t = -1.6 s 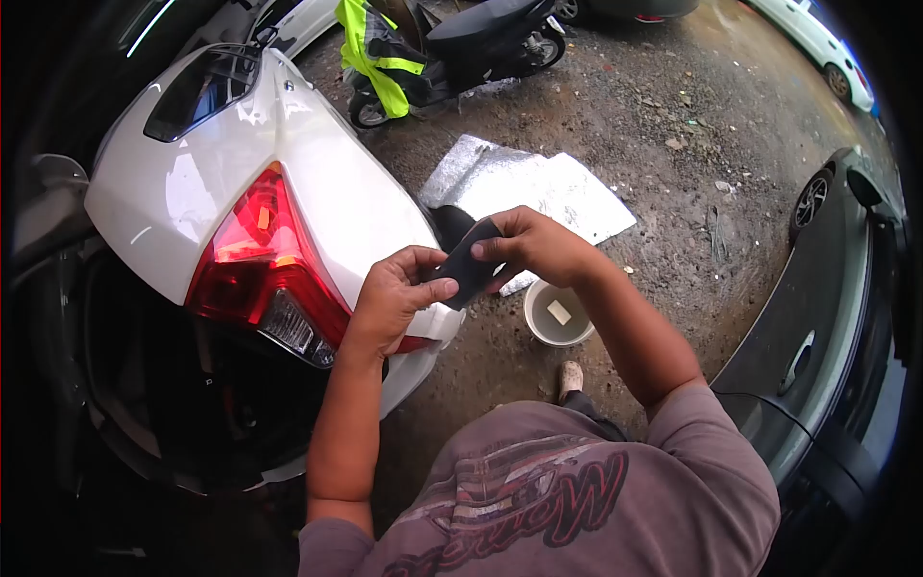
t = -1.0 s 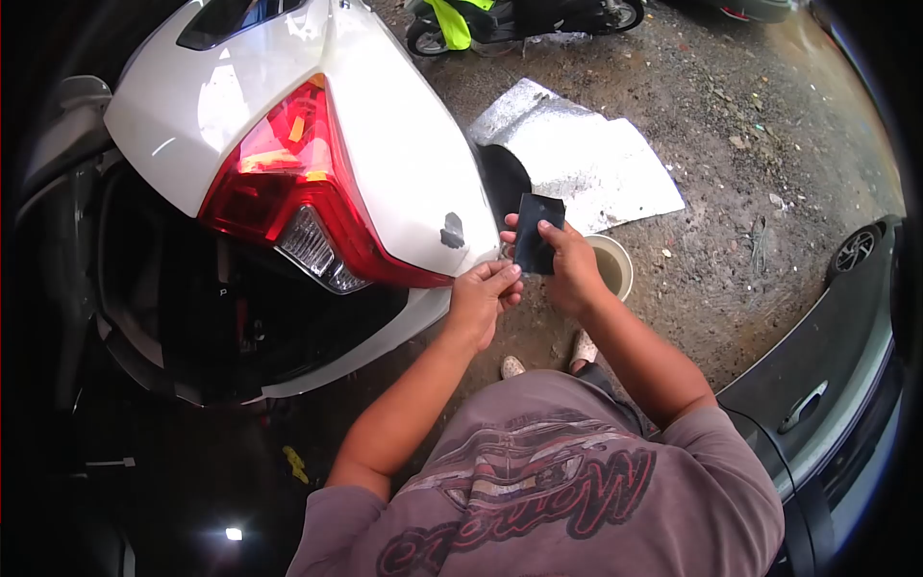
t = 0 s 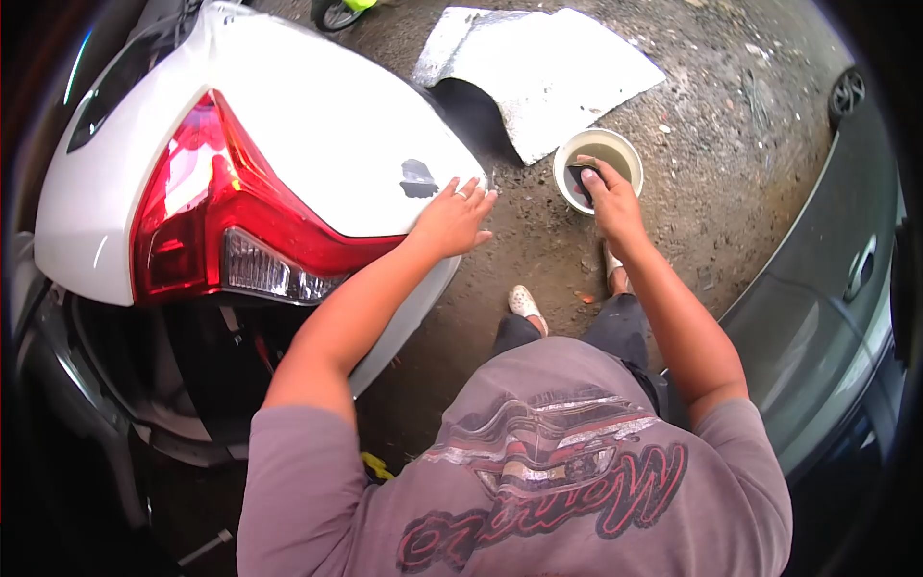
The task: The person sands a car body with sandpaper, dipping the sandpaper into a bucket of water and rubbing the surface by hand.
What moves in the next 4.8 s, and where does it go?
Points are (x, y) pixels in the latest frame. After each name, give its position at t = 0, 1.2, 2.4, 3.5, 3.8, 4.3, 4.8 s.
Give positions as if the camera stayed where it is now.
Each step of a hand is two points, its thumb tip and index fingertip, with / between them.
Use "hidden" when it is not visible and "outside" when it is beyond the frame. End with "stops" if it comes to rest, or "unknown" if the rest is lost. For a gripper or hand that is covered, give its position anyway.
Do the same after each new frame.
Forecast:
folded dark sandpaper: (583, 179) (360, 214) (333, 184) (353, 187) (367, 214) (363, 229) (351, 215)
left hand: (490, 233)/(491, 192) (199, 123)/(198, 81) (218, 143)/(211, 93) (226, 165)/(217, 108) (231, 168)/(220, 110) (233, 170)/(223, 112) (239, 183)/(227, 119)
right hand: (584, 173)/(576, 161) (358, 241)/(340, 210) (329, 212)/(312, 185) (344, 211)/(338, 164) (352, 239)/(357, 188) (342, 268)/(350, 204) (327, 264)/(328, 196)

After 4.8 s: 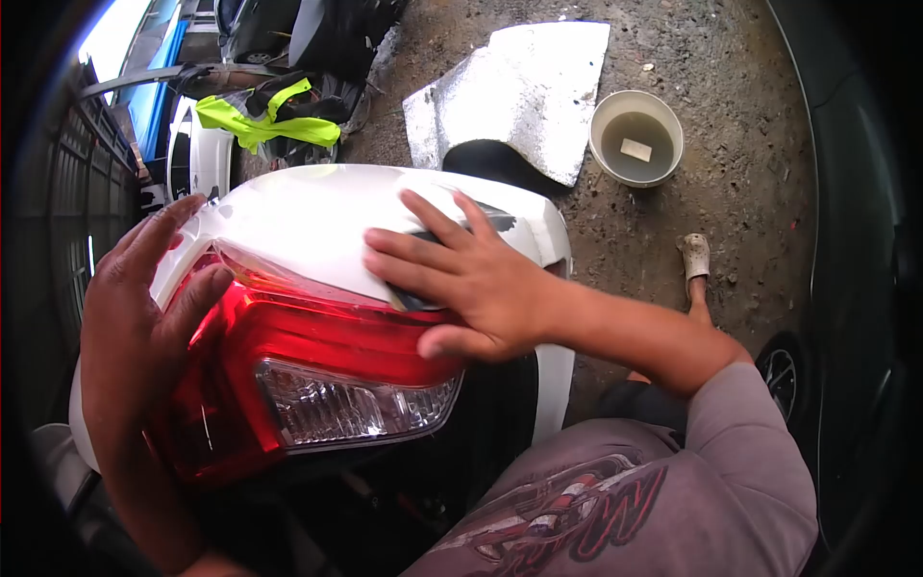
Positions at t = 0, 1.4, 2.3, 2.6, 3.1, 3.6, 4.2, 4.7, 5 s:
folded dark sandpaper: (421, 271) (537, 282) (545, 261) (546, 244) (543, 264) (509, 234) (527, 220) (463, 243) (479, 229)
left hand: (226, 273)/(190, 202) (211, 262)/(187, 209) (212, 257)/(191, 209) (218, 264)/(198, 220) (207, 265)/(198, 228) (240, 250)/(234, 210) (234, 261)/(205, 226) (255, 257)/(225, 220) (251, 255)/(225, 215)
right hand: (421, 358)/(377, 262) (513, 343)/(516, 255) (505, 291)/(529, 228) (505, 269)/(526, 214) (513, 312)/(525, 236) (471, 311)/(485, 209) (482, 261)/(504, 196) (430, 343)/(433, 217) (442, 325)/(449, 203)

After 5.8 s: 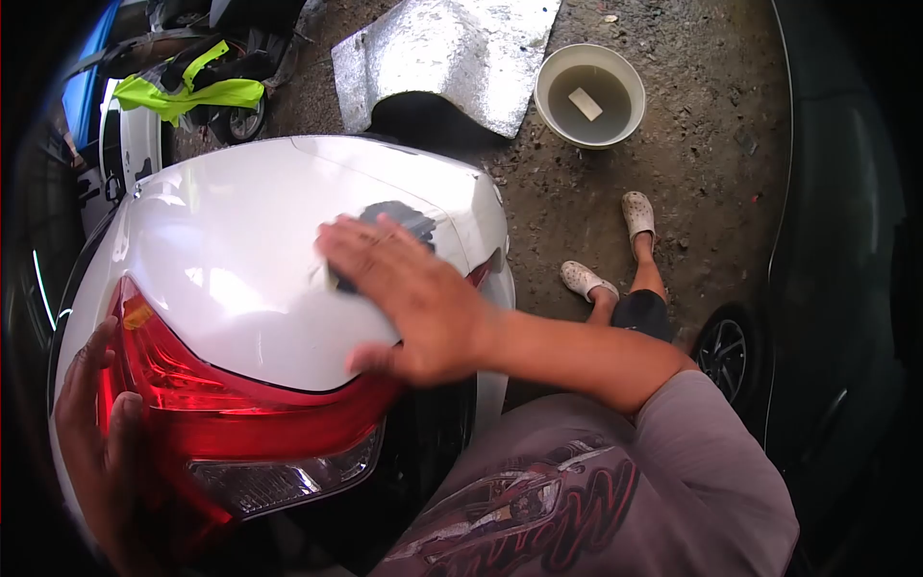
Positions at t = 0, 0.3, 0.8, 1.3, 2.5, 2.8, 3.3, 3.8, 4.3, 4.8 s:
folded dark sandpaper: (363, 264) (360, 253) (337, 224) (408, 201) (392, 229) (377, 267) (433, 226) (446, 217) (454, 225) (475, 260)
left hand: (133, 393)/(107, 326) (137, 395)/(110, 327) (128, 382)/(106, 318) (131, 390)/(109, 322) (135, 386)/(109, 326) (125, 376)/(105, 322) (124, 379)/(108, 320) (128, 386)/(110, 328) (122, 363)/(114, 315) (133, 361)/(111, 315)
right hand: (352, 365)/(342, 242) (356, 348)/(332, 235) (323, 310)/(319, 210) (371, 246)/(386, 188) (379, 287)/(369, 208) (382, 304)/(371, 219) (418, 271)/(410, 202) (435, 241)/(425, 194) (443, 257)/(430, 197) (445, 323)/(461, 229)

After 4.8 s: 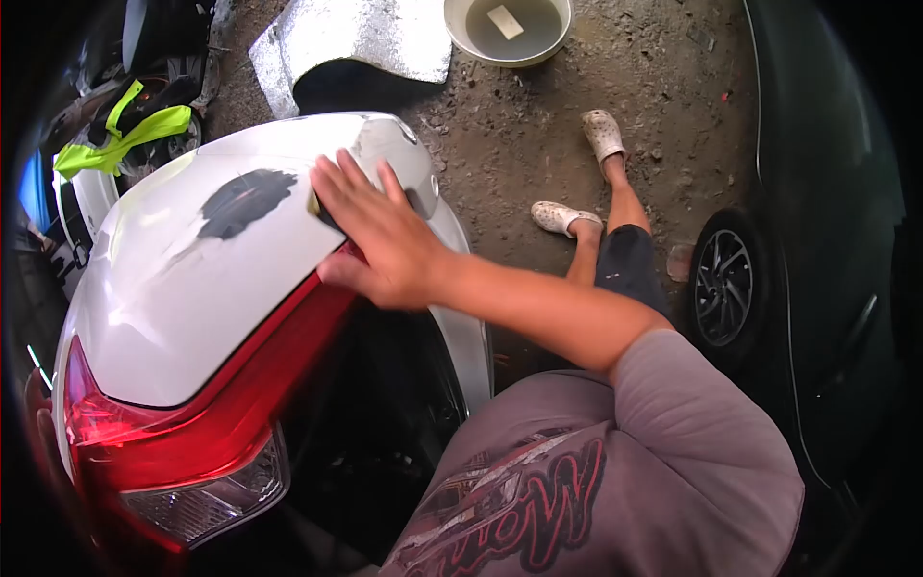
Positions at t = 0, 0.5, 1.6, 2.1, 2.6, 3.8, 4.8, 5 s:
folded dark sandpaper: (343, 205) (373, 239) (325, 182) (331, 246) (326, 246) (333, 145) (308, 141) (300, 145)
right hand: (323, 292)/(321, 173) (350, 319)/(343, 207) (291, 262)/(299, 149) (311, 352)/(300, 222) (290, 356)/(294, 213) (328, 149)/(326, 144) (294, 152)/(305, 154) (285, 154)/(299, 155)

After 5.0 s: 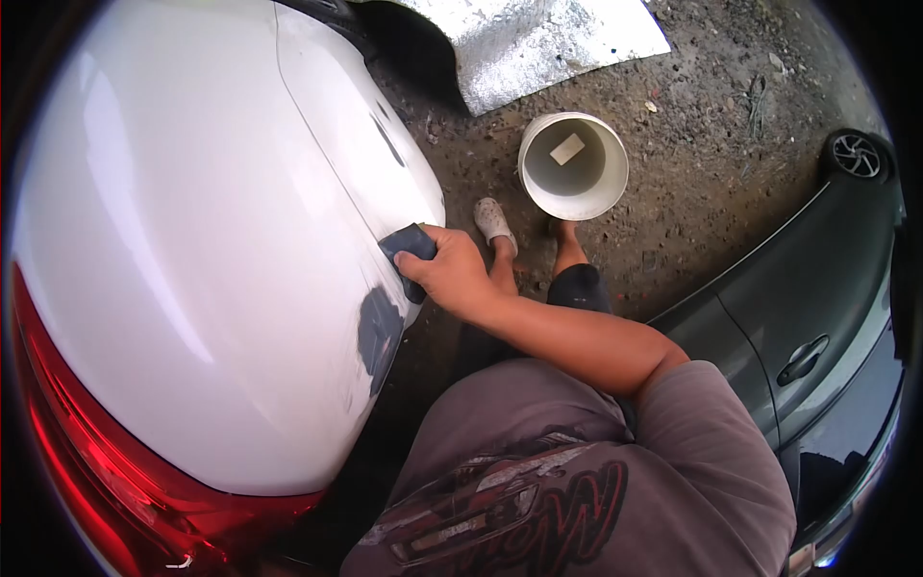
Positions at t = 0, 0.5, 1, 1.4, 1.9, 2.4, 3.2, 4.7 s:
folded dark sandpaper: (410, 258) (391, 228) (380, 214) (390, 230) (405, 258) (418, 287) (474, 387) (483, 350)
left hand: (196, 558)/(168, 556) (189, 543)/(165, 539) (190, 538)/(167, 532) (188, 533)/(167, 527) (185, 535)/(165, 527) (194, 560)/(172, 548) (425, 479)/(385, 460) (452, 399)/(449, 390)
right hand: (396, 259)/(396, 252) (370, 221)/(377, 224) (362, 207)/(376, 214) (371, 222)/(384, 230) (387, 245)/(403, 251) (404, 275)/(418, 279) (471, 385)/(453, 365) (470, 363)/(463, 355)

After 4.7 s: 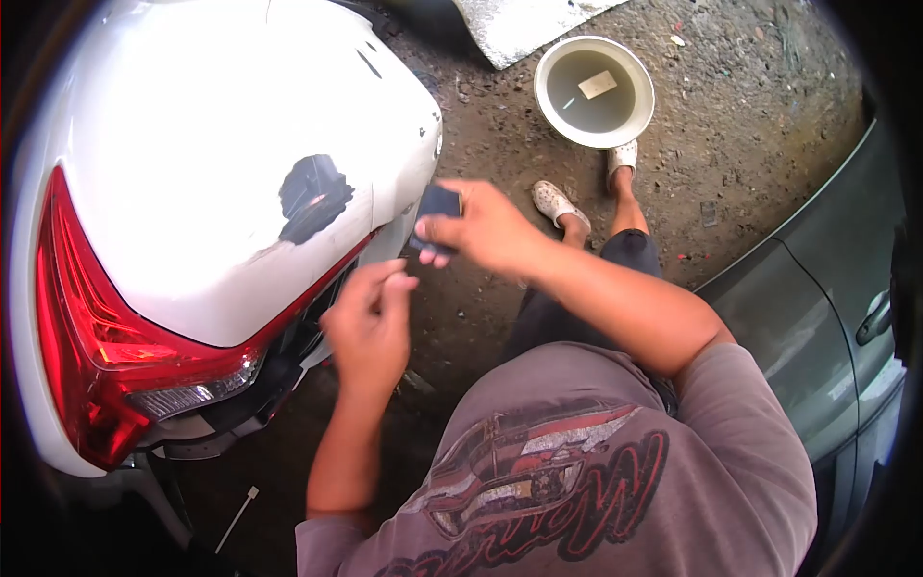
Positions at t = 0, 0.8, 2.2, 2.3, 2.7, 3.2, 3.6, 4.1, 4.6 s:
folded dark sandpaper: (437, 219) (352, 119) (387, 162) (392, 179) (393, 172) (396, 170) (394, 169) (409, 178) (409, 184)
left hand: (396, 277)/(396, 267) (154, 377)/(117, 378) (151, 379)/(114, 383) (152, 380)/(113, 385) (198, 399)/(171, 404) (197, 410)/(172, 411) (197, 412)/(167, 407) stops
right hand: (419, 232)/(415, 227) (351, 137)/(362, 105) (382, 171)/(390, 151) (383, 190)/(392, 170) (382, 187)/(400, 169) (381, 188)/(401, 175) (383, 185)/(402, 172) (390, 188)/(401, 178) (387, 195)/(392, 186)

